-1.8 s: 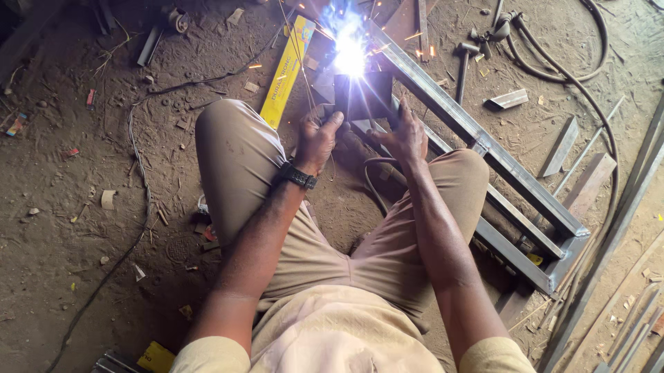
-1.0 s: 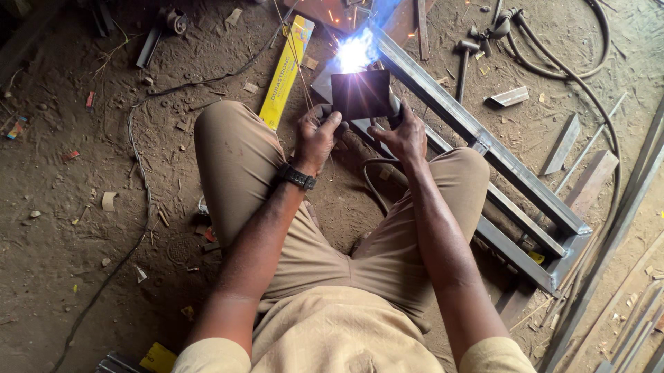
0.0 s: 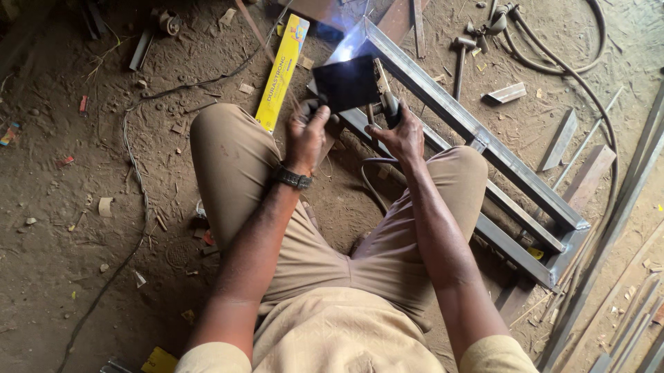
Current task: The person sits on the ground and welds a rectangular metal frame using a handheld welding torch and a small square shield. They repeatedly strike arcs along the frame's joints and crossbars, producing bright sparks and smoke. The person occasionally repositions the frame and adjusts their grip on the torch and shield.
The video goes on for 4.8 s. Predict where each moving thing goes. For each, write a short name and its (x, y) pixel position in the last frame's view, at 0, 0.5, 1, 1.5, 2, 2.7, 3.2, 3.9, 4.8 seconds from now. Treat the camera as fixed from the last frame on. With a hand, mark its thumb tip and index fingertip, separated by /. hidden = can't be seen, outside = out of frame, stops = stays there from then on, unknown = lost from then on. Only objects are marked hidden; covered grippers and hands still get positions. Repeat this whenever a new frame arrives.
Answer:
black square welding shield: (347, 84) (357, 92) (355, 88) (303, 47) (290, 31) (296, 34) (363, 53) (340, 43) (361, 51)
welding torch (electrode holder): (387, 95) (392, 104) (390, 104) (408, 72) (405, 50) (390, 47) (400, 63) (390, 45) (399, 59)
bent copper filler wire: (270, 56) (293, 65) (292, 65) (243, 60) (226, 46) (224, 44) (290, 36) (263, 19) (291, 38)
left hand: (325, 107)/(328, 109) (334, 112)/(337, 112) (333, 109)/(335, 111) (291, 77)/(295, 84) (281, 59)/(282, 69) (287, 63)/(288, 76) (334, 73)/(338, 75) (322, 63)/(329, 76) (334, 74)/(338, 74)
right hand: (370, 131)/(402, 97) (369, 132)/(394, 104) (368, 132)/(398, 102) (387, 99)/(408, 86) (388, 80)/(411, 59) (374, 79)/(404, 52) (368, 81)/(405, 56) (372, 77)/(404, 48) (372, 82)/(395, 61)

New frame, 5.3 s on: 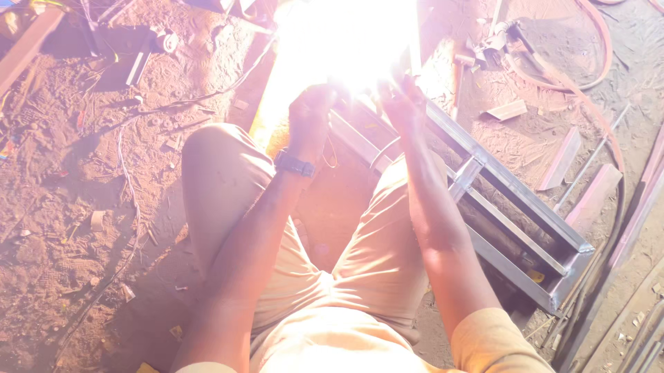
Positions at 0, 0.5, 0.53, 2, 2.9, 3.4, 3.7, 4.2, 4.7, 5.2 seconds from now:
black square welding shield: (336, 65) (308, 55) (310, 55) (311, 53) (360, 77) (311, 53) (331, 60) (360, 80) (312, 59) (319, 60)
bent copper filler wire: (269, 63) (241, 62) (243, 62) (243, 65) (293, 65) (242, 64) (256, 54) (296, 65) (242, 66) (247, 59)
left hand: (332, 94)/(336, 92) (298, 87)/(301, 97) (300, 86)/(304, 98) (298, 87)/(306, 94) (335, 98)/(339, 98) (299, 85)/(302, 92) (313, 87)/(317, 90) (337, 99)/(338, 97) (299, 90)/(300, 99) (306, 89)/(305, 90)
right hand: (381, 95)/(403, 75) (375, 101)/(395, 81) (375, 101)/(395, 81) (376, 98)/(398, 76) (376, 103)/(393, 83) (376, 102)/(398, 80) (376, 103)/(397, 83) (374, 106)/(392, 88) (373, 104)/(398, 78) (374, 106)/(396, 85)

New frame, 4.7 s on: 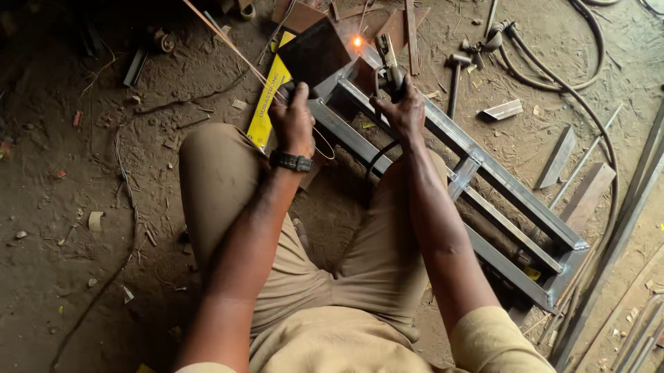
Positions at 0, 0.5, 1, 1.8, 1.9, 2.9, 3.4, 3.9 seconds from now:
black square welding shield: (315, 54) (323, 54) (360, 72) (320, 51) (321, 52) (317, 52) (315, 53) (361, 79)
welding torch (electrode holder): (391, 68) (389, 68) (396, 78) (393, 69) (392, 71) (390, 73) (389, 74) (395, 84)
bent copper filler wire: (246, 60) (251, 52) (297, 60) (251, 56) (251, 57) (248, 58) (246, 59) (300, 64)
left hand: (302, 84)/(304, 94) (310, 83)/(308, 85) (337, 92)/(341, 93) (307, 82)/(309, 87) (308, 82)/(309, 85) (338, 95)/(344, 102) (302, 83)/(304, 87) (336, 98)/(340, 98)

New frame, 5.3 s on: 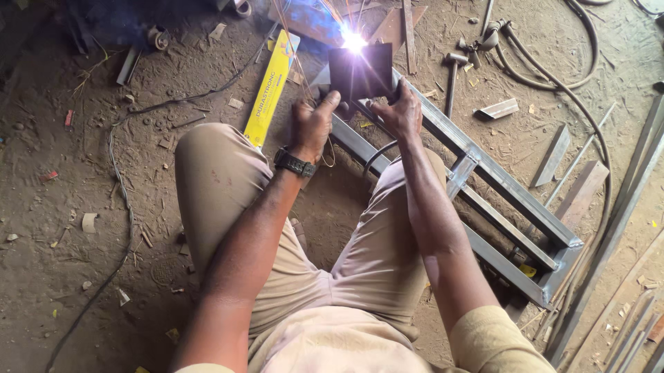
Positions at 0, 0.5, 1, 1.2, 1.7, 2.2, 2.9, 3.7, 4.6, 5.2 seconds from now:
black square welding shield: (361, 72) (356, 69) (314, 48) (320, 51) (357, 77) (357, 78) (305, 50) (338, 68) (316, 60) (354, 79)
welding torch (electrode holder): (395, 85) (390, 80) (385, 70) (385, 72) (393, 83) (391, 89) (381, 72) (380, 74) (381, 75) (389, 89)
bent copper filler wire: (297, 59) (272, 58) (247, 57) (251, 54) (298, 60) (298, 63) (236, 61) (260, 33) (250, 63) (289, 66)
left hand: (337, 91)/(341, 97) (330, 88)/(337, 90) (301, 81)/(307, 87) (306, 79)/(308, 94) (335, 96)/(337, 97) (334, 95)/(337, 99) (293, 82)/(294, 106) (317, 91)/(323, 97) (302, 88)/(307, 95) (330, 99)/(332, 100)
right hand: (373, 106)/(401, 79) (371, 104)/(392, 86) (374, 104)/(398, 81) (374, 106)/(404, 79) (370, 107)/(390, 86) (369, 107)/(387, 89) (371, 105)/(401, 79) (365, 104)/(390, 79) (367, 108)/(398, 81) (365, 111)/(395, 83)

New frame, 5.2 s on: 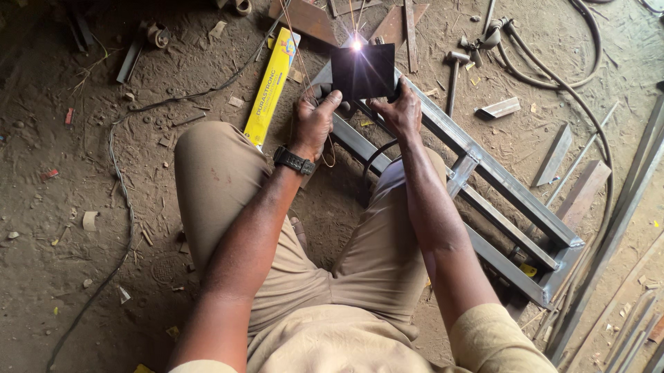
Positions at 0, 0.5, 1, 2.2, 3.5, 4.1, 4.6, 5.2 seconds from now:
black square welding shield: (363, 72) (365, 70) (316, 45) (298, 65) (257, 124) (291, 126) (326, 133) (319, 133)
welding torch (electrode holder): (397, 82) (398, 81) (394, 66) (402, 74) (343, 126) (347, 127) (361, 134) (356, 134)
bent copper filler wire: (298, 57) (302, 55) (250, 54) (229, 68) (177, 137) (215, 123) (258, 111) (252, 107)
left hand: (339, 91)/(340, 93) (340, 93)/(341, 92) (304, 77)/(305, 85) (281, 94)/(281, 97) (254, 151)/(258, 156) (278, 151)/(280, 153) (306, 155)/(309, 160) (302, 153)/(306, 152)
right hand: (372, 104)/(404, 77) (372, 103)/(392, 86) (379, 98)/(405, 75) (383, 102)/(411, 80) (344, 163)/(364, 124) (344, 163)/(366, 125) (348, 162)/(368, 132) (343, 163)/(360, 135)

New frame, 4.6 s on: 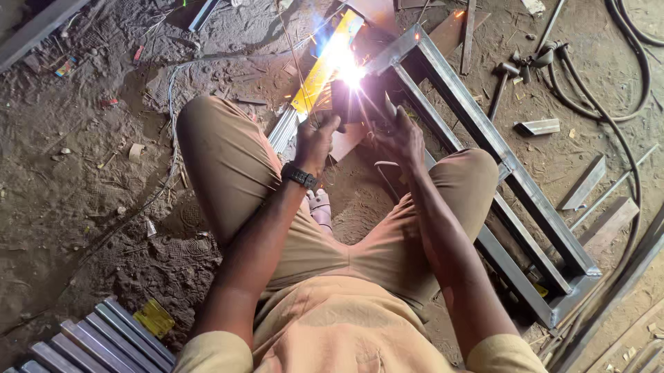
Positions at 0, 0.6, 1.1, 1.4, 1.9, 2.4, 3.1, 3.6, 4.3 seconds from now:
black square welding shield: (358, 99) (352, 100) (295, 78) (308, 80) (350, 98) (324, 85) (345, 92) (354, 99) (297, 77)
welding torch (electrode holder): (389, 109) (384, 108) (373, 100) (373, 99) (381, 107) (377, 97) (381, 102) (387, 100) (379, 97)
bent copper filler wire: (298, 70) (292, 67) (229, 86) (238, 78) (290, 69) (255, 74) (275, 57) (294, 71) (229, 82)
left hand: (337, 120)/(339, 125) (333, 118)/(336, 117) (289, 106)/(294, 112) (299, 106)/(303, 111) (331, 116)/(334, 121) (309, 110)/(312, 115) (325, 112)/(327, 116) (333, 118)/(336, 118) (290, 104)/(298, 110)
right hand: (374, 135)/(395, 108) (369, 134)/(387, 110) (366, 132)/(392, 100) (365, 133)/(392, 100) (367, 132)/(389, 106) (367, 129)/(393, 94) (368, 132)/(394, 100) (378, 120)/(392, 108) (371, 126)/(397, 96)

